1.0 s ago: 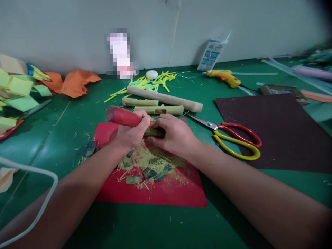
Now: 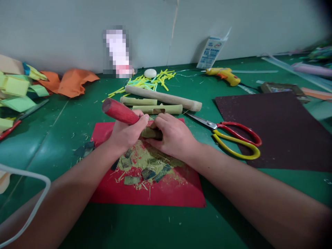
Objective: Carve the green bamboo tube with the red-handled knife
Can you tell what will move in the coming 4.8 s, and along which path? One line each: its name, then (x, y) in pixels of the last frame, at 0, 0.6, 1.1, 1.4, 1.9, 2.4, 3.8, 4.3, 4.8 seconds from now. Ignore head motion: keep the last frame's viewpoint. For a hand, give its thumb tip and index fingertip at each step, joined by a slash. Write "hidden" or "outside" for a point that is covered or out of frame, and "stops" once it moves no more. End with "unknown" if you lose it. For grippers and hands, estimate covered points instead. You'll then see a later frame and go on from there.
red-handled carving knife: (123, 113) (123, 114) (121, 113) (123, 112) (118, 114) (123, 114) (138, 114) (130, 118) (117, 108)
left hand: (146, 116)/(142, 128) (146, 116)/(142, 128) (145, 118)/(140, 129) (147, 118)/(141, 129) (146, 114)/(141, 130) (146, 117)/(141, 129) (151, 120)/(144, 128) (148, 116)/(142, 127) (146, 109)/(139, 125)

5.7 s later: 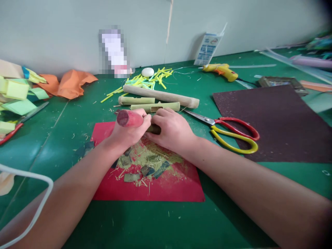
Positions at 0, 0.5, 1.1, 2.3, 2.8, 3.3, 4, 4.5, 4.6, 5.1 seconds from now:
red-handled carving knife: (131, 119) (133, 116) (128, 120) (118, 110) (125, 115) (120, 112) (120, 113) (125, 114) (125, 114) (117, 114)
dark green bamboo tube: (153, 129) (152, 128) (150, 129) (146, 129) stops
left hand: (149, 116)/(141, 126) (150, 116)/(143, 125) (147, 116)/(140, 126) (143, 117)/(134, 128) (146, 116)/(140, 126) (144, 115)/(137, 126) (145, 118)/(136, 129) (146, 116)/(140, 126) (146, 116)/(140, 126) (143, 116)/(135, 129)

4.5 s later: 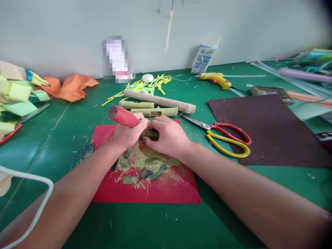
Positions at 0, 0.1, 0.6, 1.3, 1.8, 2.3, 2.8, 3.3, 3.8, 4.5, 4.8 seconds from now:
red-handled carving knife: (126, 118) (126, 118) (118, 118) (126, 116) (124, 118) (101, 129) (100, 122) (121, 117) (127, 127) (127, 127) (130, 128)
dark green bamboo tube: (147, 133) (147, 134) (146, 133) (148, 133) (147, 134) (140, 136) (140, 136) (142, 138) (146, 140) (147, 139) (151, 139)
left hand: (145, 120)/(140, 129) (146, 120)/(140, 129) (143, 120)/(135, 132) (146, 122)/(139, 131) (144, 119)/(139, 129) (132, 111)/(137, 124) (130, 111)/(135, 123) (148, 124)/(144, 125) (149, 131)/(152, 133) (148, 132)/(152, 134) (149, 134)/(152, 134)
right hand: (147, 137)/(151, 135) (147, 137)/(151, 135) (146, 137)/(151, 134) (145, 138)/(152, 135) (146, 139)/(149, 134) (145, 139)/(148, 133) (145, 139)/(149, 135) (147, 141)/(152, 137) stops

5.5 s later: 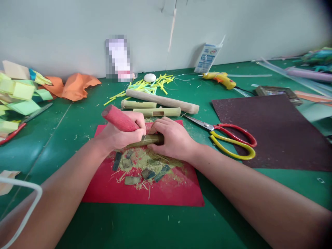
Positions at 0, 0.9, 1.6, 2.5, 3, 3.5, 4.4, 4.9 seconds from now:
red-handled carving knife: (123, 121) (131, 125) (125, 119) (116, 117) (122, 118) stops
dark green bamboo tube: (145, 140) (151, 141) (146, 140) (145, 138) (146, 138) (146, 138) (148, 137) (149, 135)
left hand: (143, 132)/(142, 137) (154, 135)/(154, 135) (146, 130)/(141, 136) (140, 121)/(141, 128) (144, 124)/(142, 133) (143, 125)/(142, 134) (144, 123)/(142, 132) (144, 120)/(143, 128)
right hand: (151, 144)/(152, 137) (151, 143)/(155, 139) (151, 144)/(152, 137) (152, 142)/(151, 136) (152, 142)/(151, 135) (151, 142)/(150, 135) (149, 142)/(148, 134) (148, 138)/(148, 131)

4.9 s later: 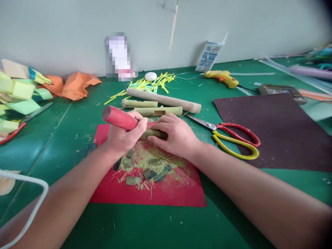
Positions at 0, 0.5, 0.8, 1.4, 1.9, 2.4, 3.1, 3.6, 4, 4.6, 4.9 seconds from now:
red-handled carving knife: (122, 119) (121, 119) (128, 128) (130, 124) (127, 129) (125, 128) (122, 123) (113, 119) (126, 118) (131, 126) (135, 129)
dark green bamboo tube: (150, 134) (149, 133) (153, 133) (154, 131) (153, 130) (153, 130) (149, 131) (146, 135) (146, 140) (148, 143) (150, 144)
left hand: (145, 120)/(144, 128) (144, 118)/(143, 126) (149, 123)/(147, 130) (152, 121)/(148, 134) (145, 124)/(145, 131) (146, 128)/(142, 139) (144, 119)/(146, 126) (142, 112)/(139, 125) (154, 125)/(149, 121) (155, 135)/(157, 132) (155, 138)/(160, 135)
right hand: (150, 138)/(149, 131) (151, 138)/(152, 132) (151, 139)/(151, 131) (152, 136)/(154, 132) (151, 135)/(152, 130) (150, 135)/(153, 131) (151, 137)/(151, 128) (154, 140)/(151, 130) (151, 145)/(154, 135) (156, 145)/(157, 138) (157, 145)/(155, 138)

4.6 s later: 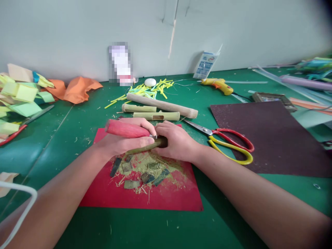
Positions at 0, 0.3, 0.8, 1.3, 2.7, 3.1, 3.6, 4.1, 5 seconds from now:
red-handled carving knife: (130, 130) (134, 133) (135, 134) (132, 142) (120, 139) (129, 135) (134, 136) (130, 142) (121, 137)
dark green bamboo tube: (147, 147) (148, 147) (154, 145) (159, 143) (150, 145) (152, 145) (154, 145) (156, 143) (148, 145)
left hand: (153, 139)/(155, 136) (153, 142)/(158, 140) (154, 144)/(160, 143) (154, 143)/(160, 145) (145, 141)/(143, 147) (153, 139)/(155, 142) (156, 141)/(159, 139) (152, 143)/(154, 144) (147, 134)/(148, 138)

